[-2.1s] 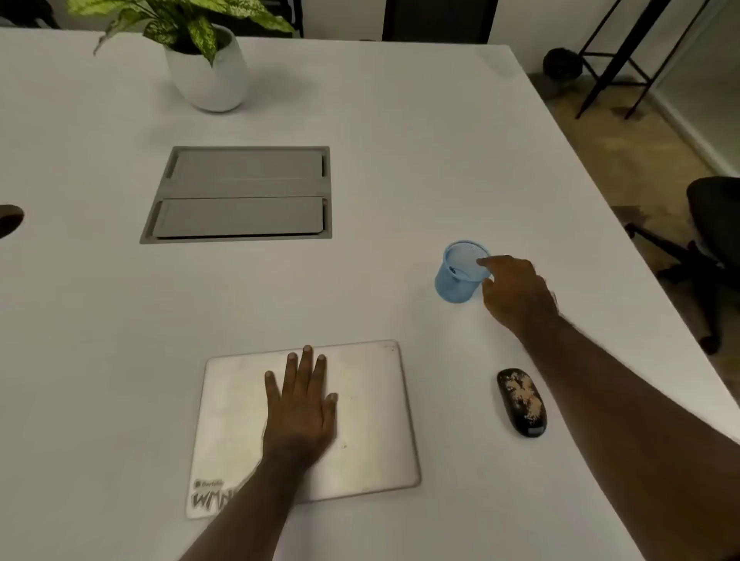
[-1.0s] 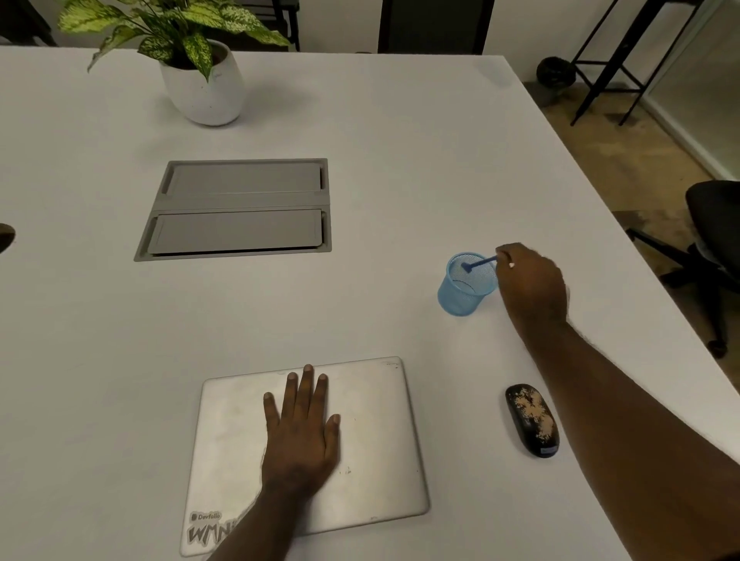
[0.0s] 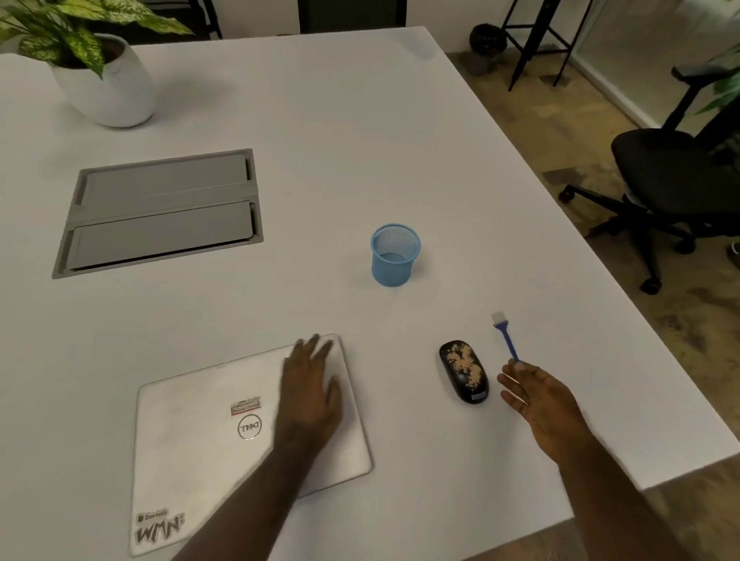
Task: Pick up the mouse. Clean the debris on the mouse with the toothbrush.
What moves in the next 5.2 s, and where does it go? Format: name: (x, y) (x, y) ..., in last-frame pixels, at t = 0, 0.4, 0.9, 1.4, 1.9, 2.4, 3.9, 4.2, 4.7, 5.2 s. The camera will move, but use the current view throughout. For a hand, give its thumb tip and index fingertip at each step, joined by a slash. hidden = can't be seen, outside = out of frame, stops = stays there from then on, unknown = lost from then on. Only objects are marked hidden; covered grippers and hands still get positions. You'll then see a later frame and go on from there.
small blue brush: (509, 341) (501, 339) (492, 342) (494, 345) (512, 350) (669, 472) outside outside hidden hidden
black computer mouse: (464, 371) (464, 371) (463, 371) (464, 373) (473, 377) (504, 428) outside outside outside outside
left hand: (333, 380)/(329, 345) (439, 378)/(436, 367) (443, 377)/(458, 369) (442, 371)/(448, 366) (454, 366)/(481, 369) (480, 396)/(536, 428) outside outside outside outside
right hand: (516, 367)/(507, 362) (509, 361)/(499, 359) (500, 363)/(490, 361) (503, 368)/(492, 365) (522, 376)/(513, 374) (710, 530)/(683, 507) outside outside unknown

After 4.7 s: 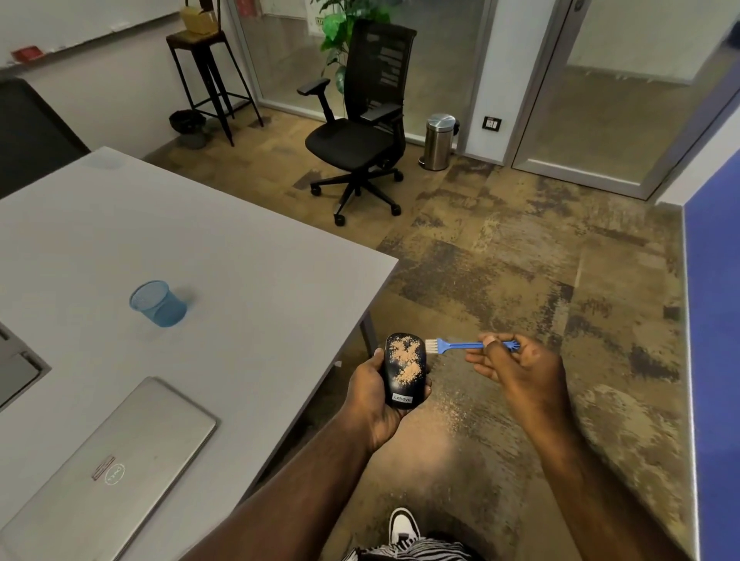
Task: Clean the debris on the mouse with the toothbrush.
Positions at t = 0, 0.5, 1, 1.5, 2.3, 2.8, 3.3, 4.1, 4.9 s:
small blue brush: (469, 346) (476, 363) (488, 333) (487, 329) (480, 323) (472, 323) (470, 314) (460, 319) (474, 315)
black computer mouse: (406, 370) (410, 367) (422, 363) (423, 364) (425, 364) stops
left hand: (383, 353)/(422, 359) (389, 351)/(421, 355) (399, 347)/(441, 354) (400, 345)/(443, 354) stops
right hand: (487, 337)/(480, 337) (491, 352)/(485, 353) (502, 328)/(497, 323) (501, 325)/(495, 325) (492, 316)/(488, 317) (483, 318)/(476, 314) (485, 308)/(478, 304) (469, 308)/(466, 308) (485, 306)/(480, 305)

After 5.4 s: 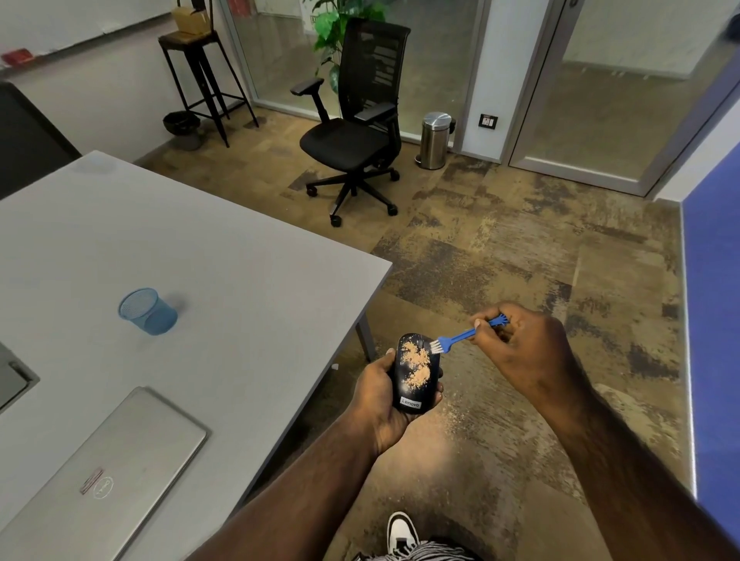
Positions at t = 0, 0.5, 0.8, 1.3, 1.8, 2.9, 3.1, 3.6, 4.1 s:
small blue brush: (467, 334) (473, 332) (478, 328) (469, 342) (470, 334) (480, 323) (474, 334) (482, 325) (475, 342)
left hand: (392, 354)/(435, 365) (392, 351)/(435, 361) (394, 352)/(438, 361) (396, 351)/(438, 359) (399, 352)/(443, 361) (400, 352)/(443, 363) (400, 352)/(443, 362) (398, 351)/(440, 361) (402, 344)/(441, 350)
right hand: (478, 322)/(473, 322) (488, 321)/(479, 319) (492, 317)/(482, 313) (480, 328)/(471, 326) (482, 324)/(471, 318) (491, 316)/(480, 312) (488, 321)/(477, 317) (499, 316)/(488, 314) (491, 329)/(480, 323)

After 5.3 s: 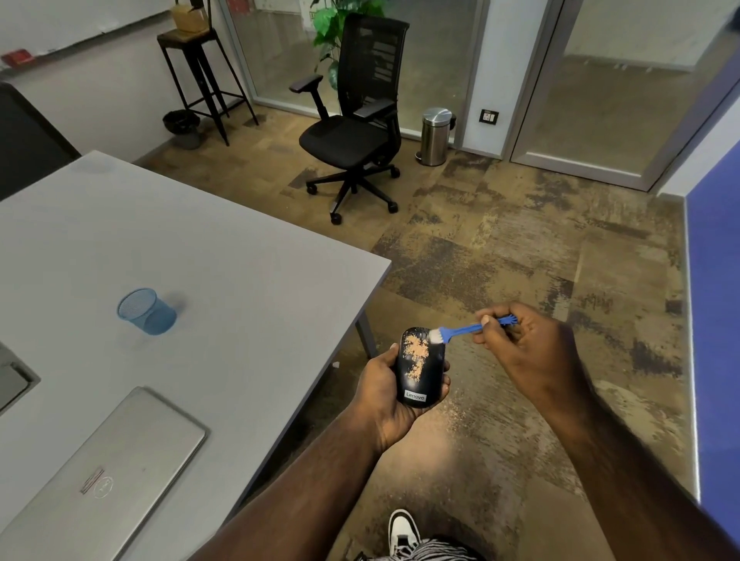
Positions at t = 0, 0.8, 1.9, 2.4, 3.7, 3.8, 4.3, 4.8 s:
small blue brush: (472, 329) (475, 337) (480, 340) (466, 366) (480, 325) (476, 335) (479, 323) (475, 326)
right hand: (485, 318)/(474, 313) (488, 322)/(479, 320) (489, 333)/(483, 325) (478, 353)/(469, 351) (496, 311)/(483, 304) (488, 320)/(479, 316) (492, 313)/(483, 306) (486, 315)/(477, 313)

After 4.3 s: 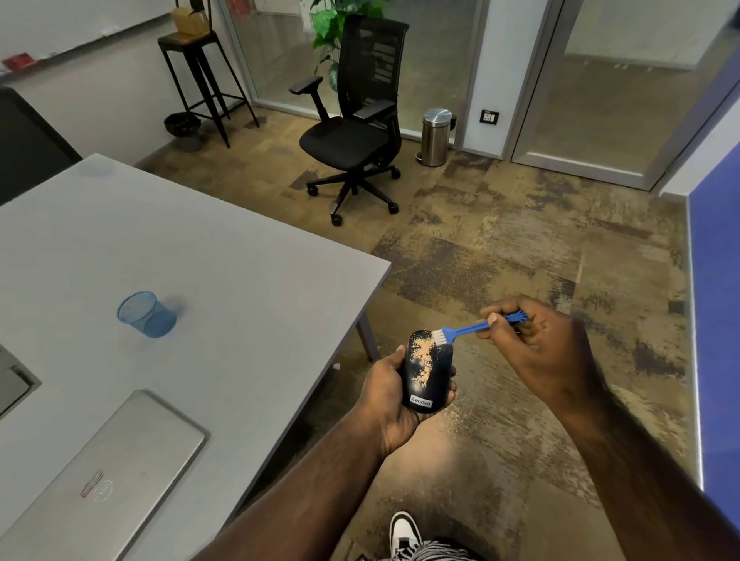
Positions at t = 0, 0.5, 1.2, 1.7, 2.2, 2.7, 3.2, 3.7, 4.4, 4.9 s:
small blue brush: (476, 327) (473, 330) (471, 326) (481, 324) (481, 336) (493, 321) (492, 324) (458, 361) (475, 338) (487, 321)
right hand: (490, 317)/(481, 310) (484, 319)/(475, 317) (482, 316)/(472, 311) (494, 311)/(483, 308) (493, 324)/(485, 322) (507, 313)/(497, 310) (503, 316)/(494, 307) (469, 356)/(459, 349) (487, 328)/(479, 324) (499, 313)/(490, 306)

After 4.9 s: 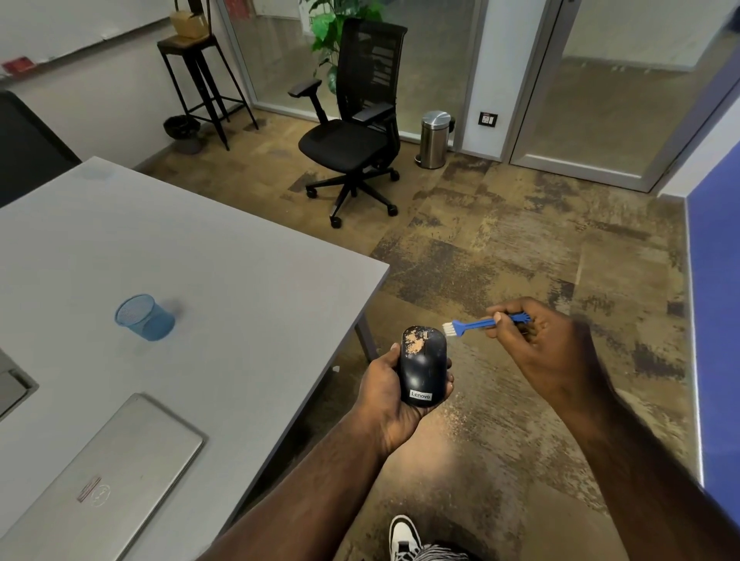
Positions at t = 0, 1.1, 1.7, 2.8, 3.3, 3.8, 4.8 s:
small blue brush: (483, 324) (478, 329) (473, 330) (473, 328) (473, 323) (468, 339) (471, 321)
right hand: (496, 316)/(487, 309) (490, 317)/(482, 313) (493, 317)/(479, 315) (489, 313)/(476, 311) (490, 310)/(477, 307) (483, 320)/(473, 319) (488, 308)/(477, 302)

